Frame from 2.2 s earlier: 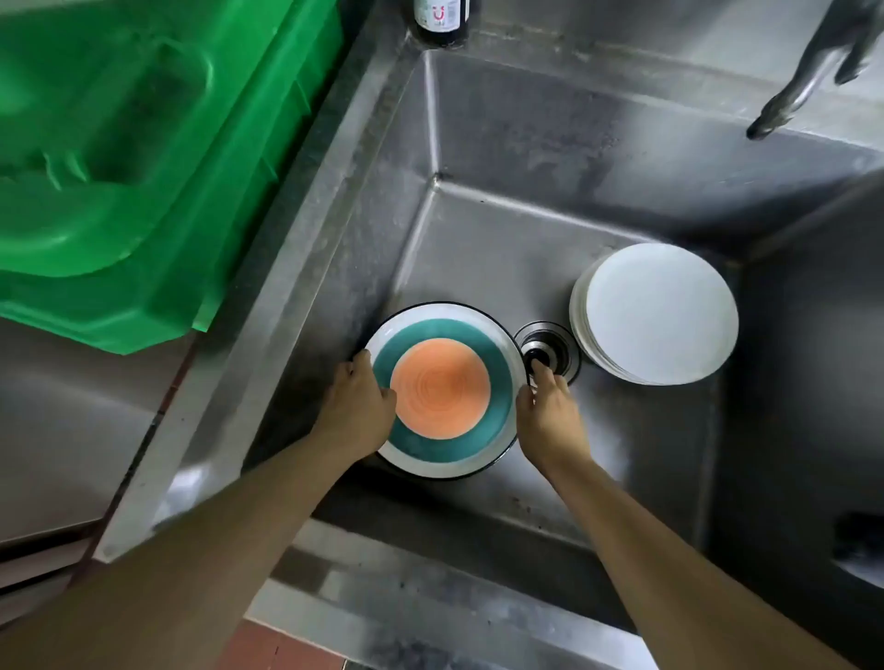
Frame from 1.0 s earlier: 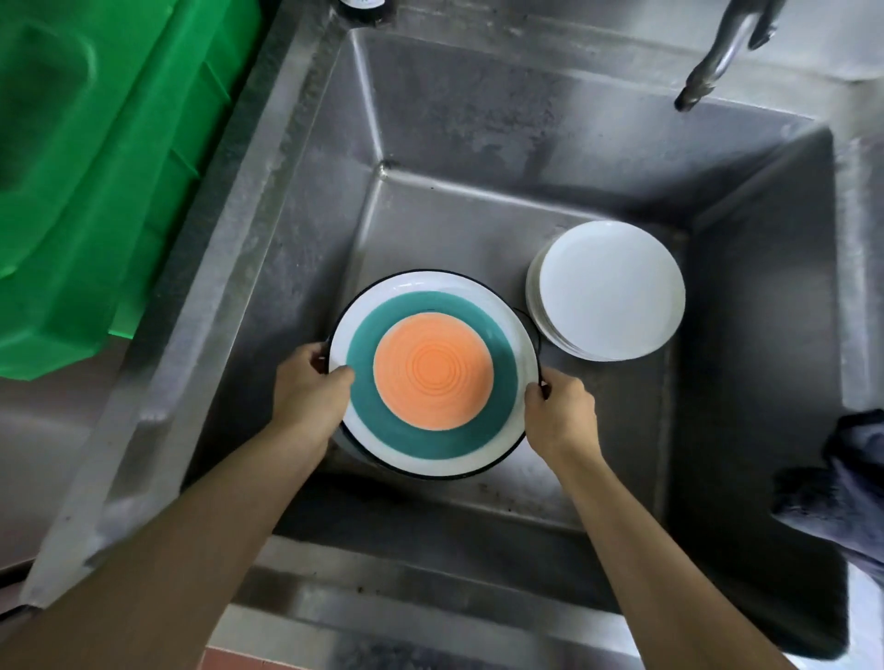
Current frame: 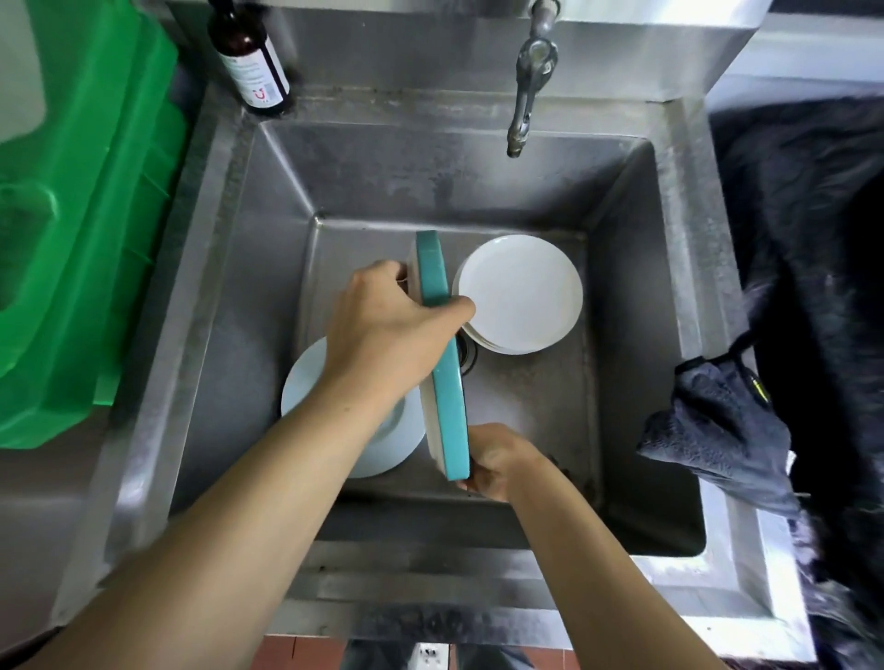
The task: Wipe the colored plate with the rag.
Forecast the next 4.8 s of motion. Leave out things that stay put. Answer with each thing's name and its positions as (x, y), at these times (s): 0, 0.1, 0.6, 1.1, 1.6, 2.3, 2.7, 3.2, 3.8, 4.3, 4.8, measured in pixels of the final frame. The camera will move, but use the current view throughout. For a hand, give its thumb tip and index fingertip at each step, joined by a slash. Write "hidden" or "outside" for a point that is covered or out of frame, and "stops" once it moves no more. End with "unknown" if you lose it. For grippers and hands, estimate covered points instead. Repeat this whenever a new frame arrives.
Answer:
teal and orange plate: (443, 359) (436, 359) (442, 352) (489, 368) (525, 401) (507, 436) (540, 462) (505, 382) (512, 420) (472, 400) hidden
dark gray rag: (722, 430) (722, 430) (722, 430) (690, 397) (666, 353) (506, 395) (475, 275) (415, 313) (455, 275) (480, 388) (571, 288)
left hand: (464, 300)/(440, 292) (446, 300)/(427, 292) (335, 291)/(365, 347) (363, 291)/(378, 364) (383, 299)/(386, 384) (327, 281)/(369, 339) (338, 247)/(387, 318) (265, 181)/(343, 239) (246, 167)/(319, 273) (164, 126)/(229, 304) unknown
right hand: (447, 441)/(438, 451) (454, 439)/(447, 446) (528, 418)/(515, 428) (662, 431)/(725, 375) (727, 370)/(769, 328) (497, 530)/(560, 358) (462, 333)/(497, 222) (340, 434)/(358, 307) (469, 356)/(481, 266) (499, 473)/(490, 418) (627, 296)/(609, 263)

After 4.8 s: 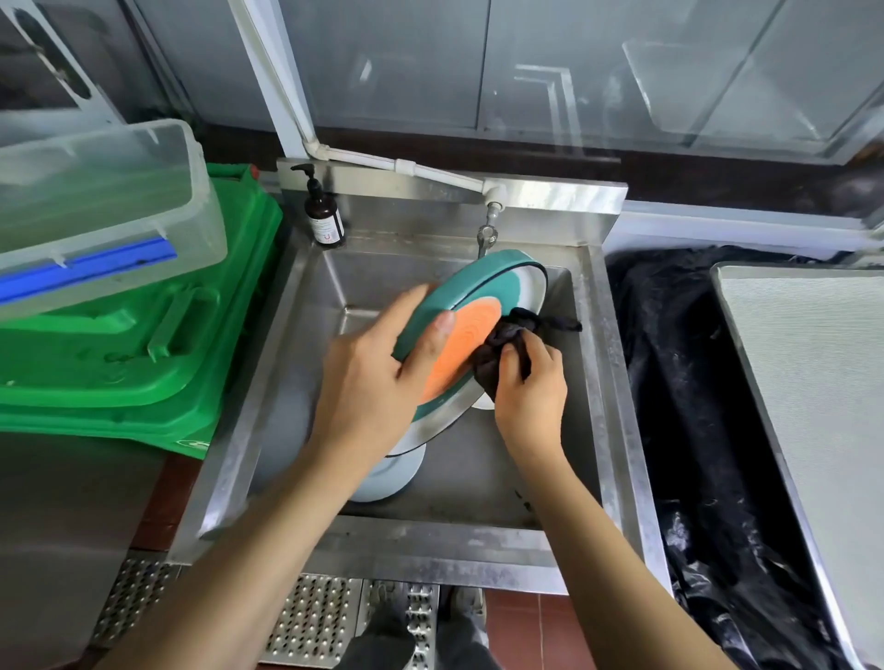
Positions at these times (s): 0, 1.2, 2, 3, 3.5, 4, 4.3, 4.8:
teal and orange plate: (456, 351) (464, 366) (452, 346) (458, 370) (467, 391) (448, 388) (443, 388) (446, 376)
dark gray rag: (507, 352) (448, 321) (434, 396) (515, 321) (493, 290) (521, 291) (507, 295) (517, 295)
left hand: (438, 315)/(430, 286) (397, 299)/(410, 311) (359, 281)/(378, 318) (378, 297)/(390, 326) (396, 315)/(407, 340) (391, 312)/(405, 323) (414, 322)/(401, 320) (429, 298)/(406, 303)
right hand: (513, 348)/(509, 335) (430, 334)/(431, 298) (426, 423)/(411, 392) (525, 335)/(523, 305) (489, 331)/(506, 248) (488, 320)/(506, 281) (477, 322)/(489, 287) (492, 318)/(506, 281)

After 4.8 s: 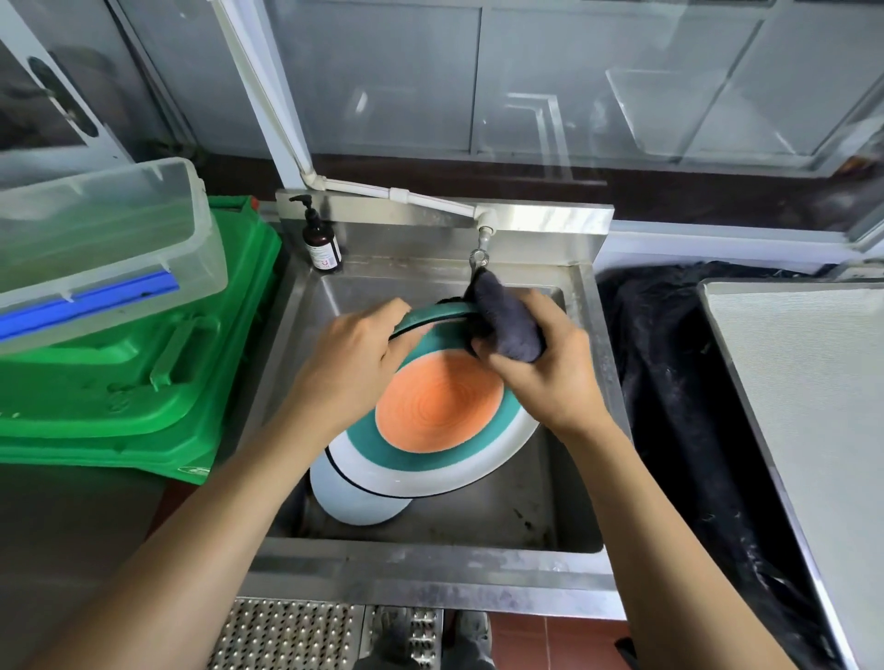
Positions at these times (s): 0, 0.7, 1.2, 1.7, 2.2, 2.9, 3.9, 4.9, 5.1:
teal and orange plate: (438, 401) (430, 398) (437, 365) (426, 394) (430, 373) (431, 398) (432, 404) (437, 384) (448, 399)
dark gray rag: (504, 321) (468, 321) (546, 312) (475, 313) (536, 325) (488, 315) (510, 329) (482, 389) (472, 416)
left hand: (420, 326)/(398, 331) (432, 329)/(421, 324) (387, 297)/(376, 314) (426, 319)/(408, 324) (379, 297)/(367, 316) (427, 321)/(404, 331) (440, 321)/(408, 326) (406, 308)/(411, 352) (409, 353)/(405, 353)
right hand: (480, 343)/(493, 308) (456, 344)/(464, 305) (520, 321)/(534, 300) (458, 338)/(468, 299) (511, 327)/(524, 305) (461, 341)/(475, 297) (482, 352)/(499, 308) (473, 409)/(494, 363) (475, 431)/(484, 389)

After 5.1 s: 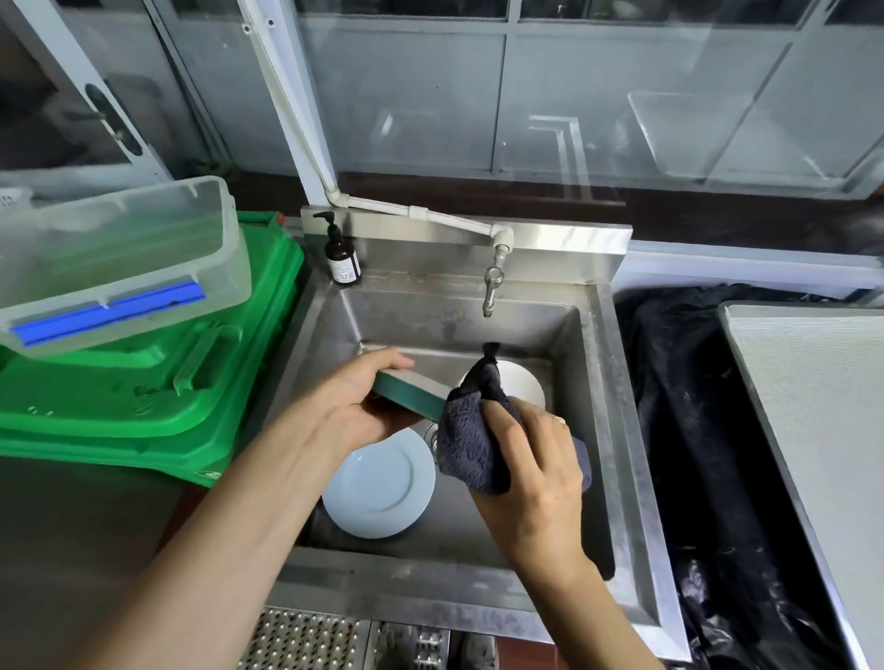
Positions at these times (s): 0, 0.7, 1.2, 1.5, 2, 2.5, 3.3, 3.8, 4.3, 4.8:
teal and orange plate: (456, 414) (450, 395) (458, 405) (454, 399) (450, 381) (443, 369) (453, 405) (447, 414) (449, 402) (450, 392)
dark gray rag: (478, 432) (558, 360) (478, 333) (503, 320) (473, 330) (462, 390) (484, 314) (493, 309) (509, 331) (464, 352)
left hand: (419, 368)/(415, 367) (410, 396)/(413, 374) (427, 408)/(434, 384) (433, 410)/(435, 388) (417, 393)/(425, 365) (415, 380)/(420, 358) (420, 425)/(428, 399) (424, 430)/(426, 408) (429, 422)/(430, 404) (422, 408)/(426, 385)
right hand: (482, 447)/(491, 405) (583, 326)/(603, 312) (449, 356)/(472, 320) (479, 329)/(483, 316) (448, 352)/(449, 333) (440, 410)/(439, 393) (460, 320)/(473, 306) (461, 310)/(470, 304) (491, 330)/(498, 322) (450, 364)/(451, 348)

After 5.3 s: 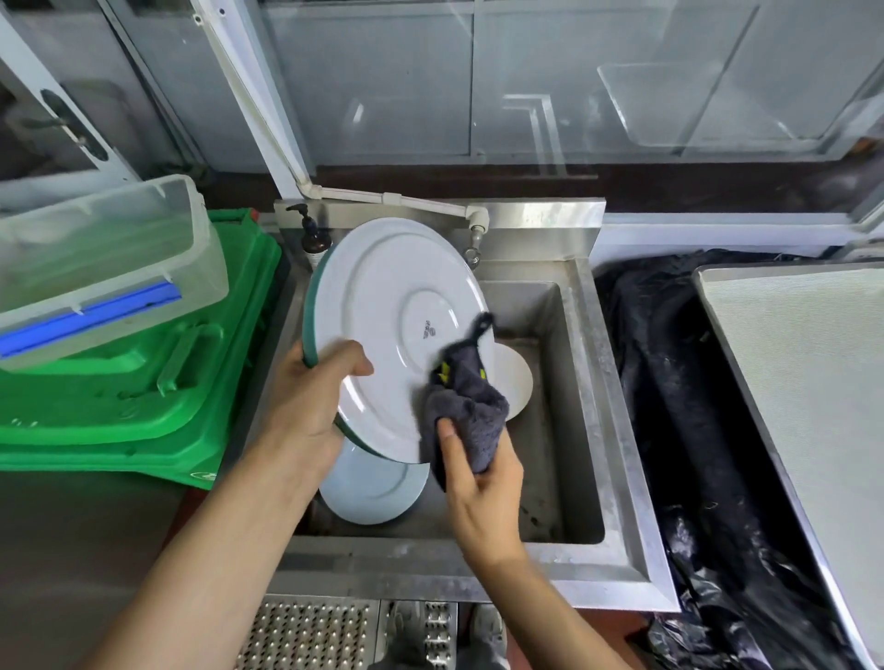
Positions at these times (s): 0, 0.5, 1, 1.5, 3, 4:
teal and orange plate: (401, 340) (425, 381) (428, 384) (425, 383) (394, 328) (425, 405)
dark gray rag: (464, 407) (524, 307) (434, 349) (462, 294) (445, 436) (428, 343)
left hand: (367, 370)/(368, 339) (394, 415)/(397, 385) (391, 399)/(398, 375) (400, 401)/(402, 375) (363, 367)/(361, 333) (402, 421)/(410, 399)
right hand: (447, 422)/(455, 402) (506, 289)/(496, 299) (422, 366)/(428, 342) (437, 307)/(442, 296) (418, 450)/(446, 409) (406, 351)/(414, 337)

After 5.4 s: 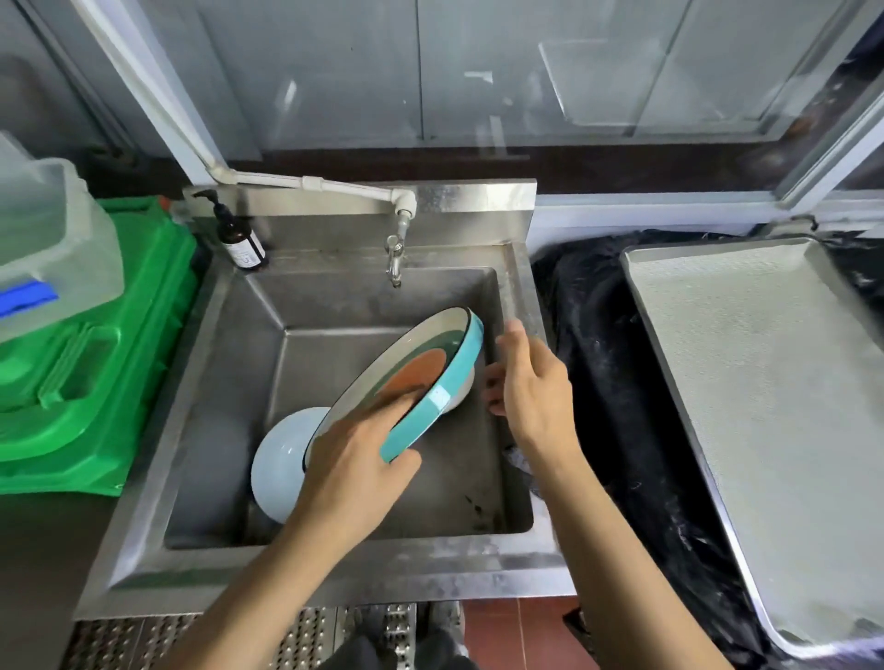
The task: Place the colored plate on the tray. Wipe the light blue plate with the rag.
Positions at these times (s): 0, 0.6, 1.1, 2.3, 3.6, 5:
teal and orange plate: (398, 390) (354, 406) (398, 386) (858, 473) outside hidden
left hand: (406, 453)/(433, 396) (382, 442)/(386, 384) (336, 357)/(344, 351) (748, 417)/(745, 398) (714, 405)/(743, 386) (251, 470)/(258, 448)
right hand: (505, 323)/(485, 353) (475, 396)/(483, 416) (517, 379)/(514, 396) outside (810, 428)/(804, 399) (358, 440)/(338, 429)

